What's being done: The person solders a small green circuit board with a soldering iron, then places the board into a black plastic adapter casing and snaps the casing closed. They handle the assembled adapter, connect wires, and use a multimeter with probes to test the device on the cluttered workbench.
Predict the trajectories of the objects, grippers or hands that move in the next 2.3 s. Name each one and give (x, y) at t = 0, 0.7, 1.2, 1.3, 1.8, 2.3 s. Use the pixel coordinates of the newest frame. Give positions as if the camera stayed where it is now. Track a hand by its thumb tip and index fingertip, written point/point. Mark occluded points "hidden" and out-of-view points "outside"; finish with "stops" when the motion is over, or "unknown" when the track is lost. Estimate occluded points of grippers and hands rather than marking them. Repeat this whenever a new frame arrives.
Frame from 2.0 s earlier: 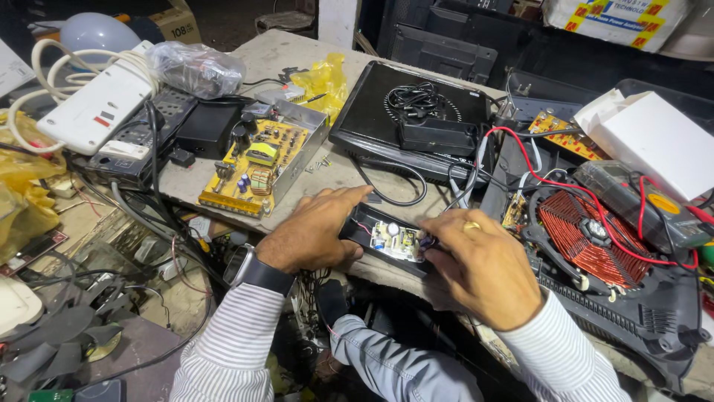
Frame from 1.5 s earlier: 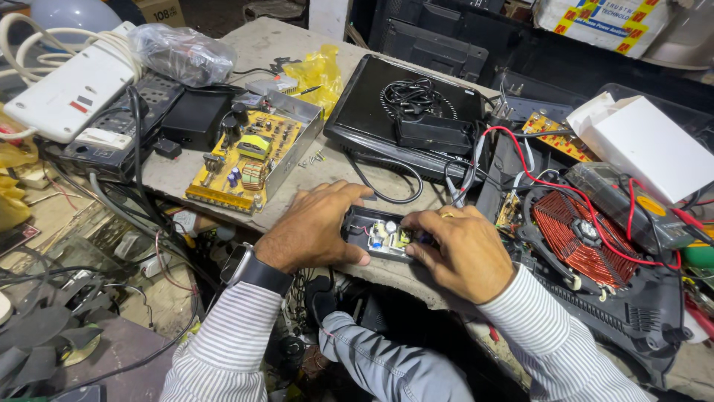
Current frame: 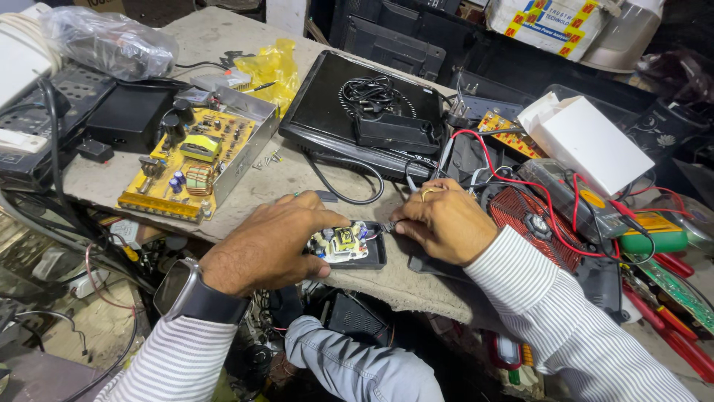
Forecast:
small white circuit board: (340, 242) (340, 240) (335, 238) (337, 237) (339, 235) (357, 241)
left hand: (329, 282)/(351, 222) (329, 280)/(359, 218) (319, 268)/(350, 219) (318, 268)/(347, 218) (325, 268)/(340, 190) (355, 272)/(361, 223)
right hand: (399, 232)/(396, 222) (396, 239)/(396, 233) (386, 236)/(395, 233) (387, 237)/(394, 233) (389, 242)/(398, 235) (514, 200)/(527, 171)

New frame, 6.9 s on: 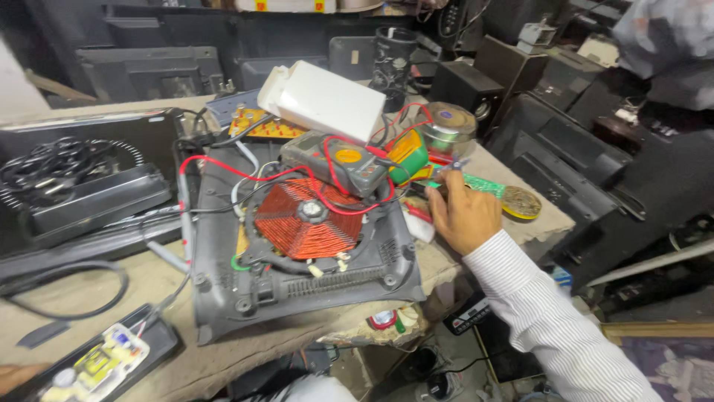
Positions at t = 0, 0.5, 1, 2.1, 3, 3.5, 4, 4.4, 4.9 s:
small white circuit board: (95, 369) (87, 328) (98, 333) (84, 342) (111, 339) (121, 337) stops
black adapter casing base: (109, 366) (81, 328) (104, 333) (91, 340) (124, 334) (130, 341) stops
brown cardboard strip: hidden hidden hidden (135, 256) (160, 249) (106, 286) (109, 312) (107, 309) (120, 291)
wire stripper with red and yellow handles: (448, 176) hidden hidden (395, 219) stops
left hand: (133, 399)/(80, 320) (95, 377)/(57, 310) (78, 396)/(45, 326) (64, 374)/(41, 333) (124, 382)/(94, 328) (123, 376)/(109, 340) (126, 377)/(112, 338) (124, 379)/(107, 343) (120, 380)/(101, 350)

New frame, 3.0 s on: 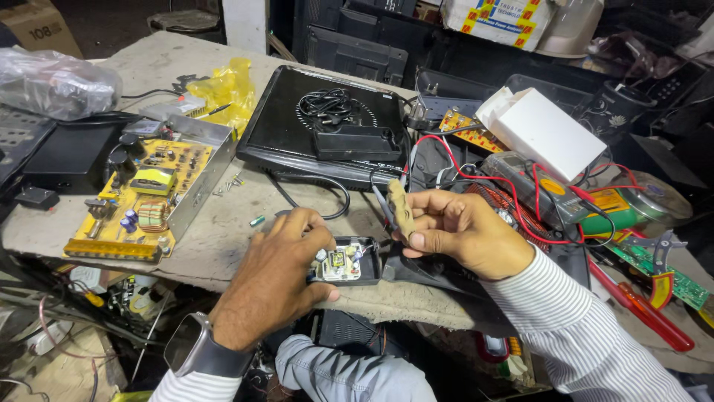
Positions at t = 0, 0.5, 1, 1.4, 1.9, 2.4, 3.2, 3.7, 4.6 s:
brown cardboard strip: (400, 210) (340, 218) (335, 240) (340, 238) (354, 228) (347, 235) (346, 236) (349, 234) (345, 243)
left hand: (331, 302)/(330, 248) (333, 297)/(333, 263) (333, 299)/(333, 262) (333, 300)/(332, 265) (330, 299)/(326, 268) (327, 300)/(320, 271) (330, 300)/(326, 265) (328, 301)/(327, 264) (328, 300)/(322, 271)
right hand: (413, 234)/(394, 205) (365, 227)/(357, 213) (365, 247)/(345, 220) (367, 236)/(358, 219) (383, 221)/(377, 208) (375, 239)/(352, 209) (368, 240)/(358, 218) (375, 235)/(358, 219) (365, 249)/(350, 223)

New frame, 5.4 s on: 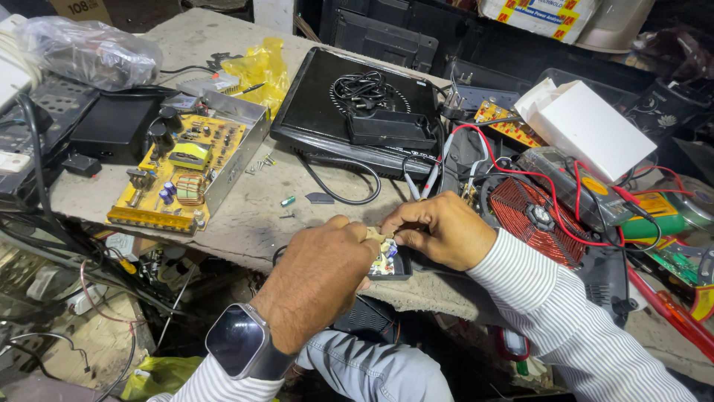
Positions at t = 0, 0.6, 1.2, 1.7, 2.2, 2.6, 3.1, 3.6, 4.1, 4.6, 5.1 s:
small white circuit board: (383, 260) (370, 257) (369, 256) (375, 259) (373, 259) (362, 257) stops
black adapter casing base: (386, 267) (378, 264) (371, 261) (379, 264) (382, 264) (368, 258) (358, 259) (338, 270) stops
black adapter lid with pink label: (390, 127) (390, 127) (390, 127) (390, 127) (390, 127) (390, 127) (384, 121) (360, 233) (370, 233) (365, 228) (348, 214)
left hand: (364, 286)/(370, 252) (366, 291)/(363, 232) (365, 284)/(352, 238) (375, 282)/(374, 235) (376, 283)/(372, 238) (350, 296)/(349, 225) (334, 298)/(329, 198) (332, 230)/(332, 205) (296, 191)/(292, 216) (290, 221)/(300, 197) (331, 203)/(347, 192)
right hand: (398, 240)/(386, 230) (397, 240)/(388, 228) (411, 247)/(382, 217) (402, 246)/(395, 236) (403, 252)/(391, 243) (429, 185)/(425, 160) (400, 140)/(402, 116) (372, 237)/(349, 199) (385, 284)/(351, 213) (376, 274)/(351, 205) (365, 308)/(361, 146)

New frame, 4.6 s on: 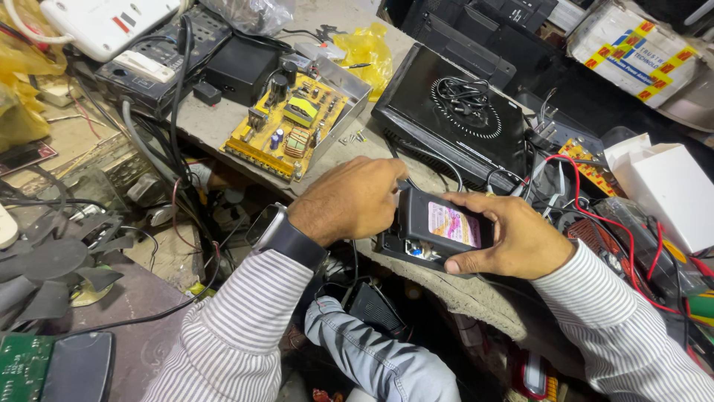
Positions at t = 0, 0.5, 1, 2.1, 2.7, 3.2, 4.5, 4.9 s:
black adapter casing base: (406, 249) (406, 249) (406, 249) (402, 252) (422, 263) (427, 265) (449, 224) (442, 221)
black adapter lid with pink label: (446, 223) (450, 204) (458, 224) (433, 232) (430, 236) (431, 240) (440, 246) (436, 241)
left hand: (389, 196)/(399, 177) (446, 189)/(457, 184) (419, 165)/(429, 171) (400, 195)/(392, 193) (395, 264)/(407, 210) (403, 271)/(409, 219) (421, 260)/(432, 205) (422, 257)/(423, 215)
right hand: (450, 268)/(439, 198) (458, 292)/(498, 143) (480, 260)/(462, 185) (442, 286)/(439, 208) (441, 289)/(441, 213) (453, 307)/(459, 217) (463, 273)/(472, 217) (463, 268)/(472, 217)

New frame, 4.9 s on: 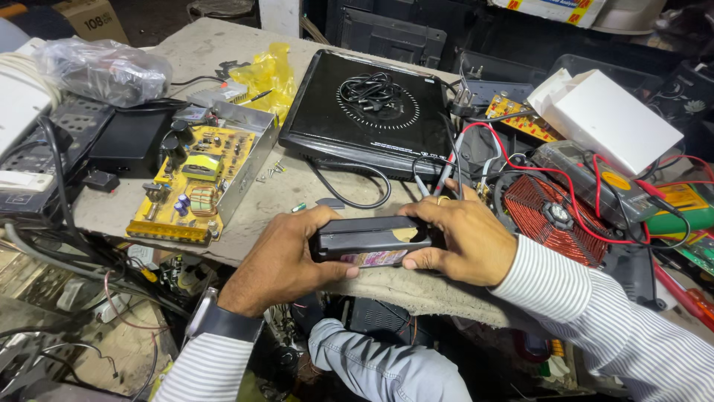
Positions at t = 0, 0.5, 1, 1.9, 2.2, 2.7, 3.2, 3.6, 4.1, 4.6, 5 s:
black adapter casing base: (370, 228) (373, 229) (378, 249) (372, 273) (364, 265) (338, 263) (340, 264) (351, 253) (353, 257) (368, 257) (370, 257)
black adapter lid with pink label: (371, 250) (378, 254) (379, 267) (378, 255) (369, 247) (350, 236) (357, 224) (385, 190) (372, 171) (372, 184) (376, 184)
brown cardboard strip: (404, 234) (406, 233) (414, 258) hidden hidden hidden hidden (360, 234) (360, 234) (360, 234) (366, 236)
left hand: (355, 275)/(347, 230) (366, 270)/(352, 243) (360, 289)/(375, 237) (365, 253)/(369, 231) (351, 250)/(350, 241) (327, 294)/(316, 203) (326, 291)/(313, 213) (328, 292)/(322, 215) (326, 301)/(324, 228) (359, 294)/(357, 230) (362, 295)/(355, 214)
right hand: (405, 269)/(402, 213) (408, 269)/(400, 216) (416, 288)/(417, 232) (419, 229)/(398, 214) (394, 246)/(387, 216) (367, 283)/(349, 204) (366, 273)/(348, 203) (397, 226)/(374, 174) (368, 210)/(369, 148) (391, 210)/(380, 183) (404, 242)/(380, 230)

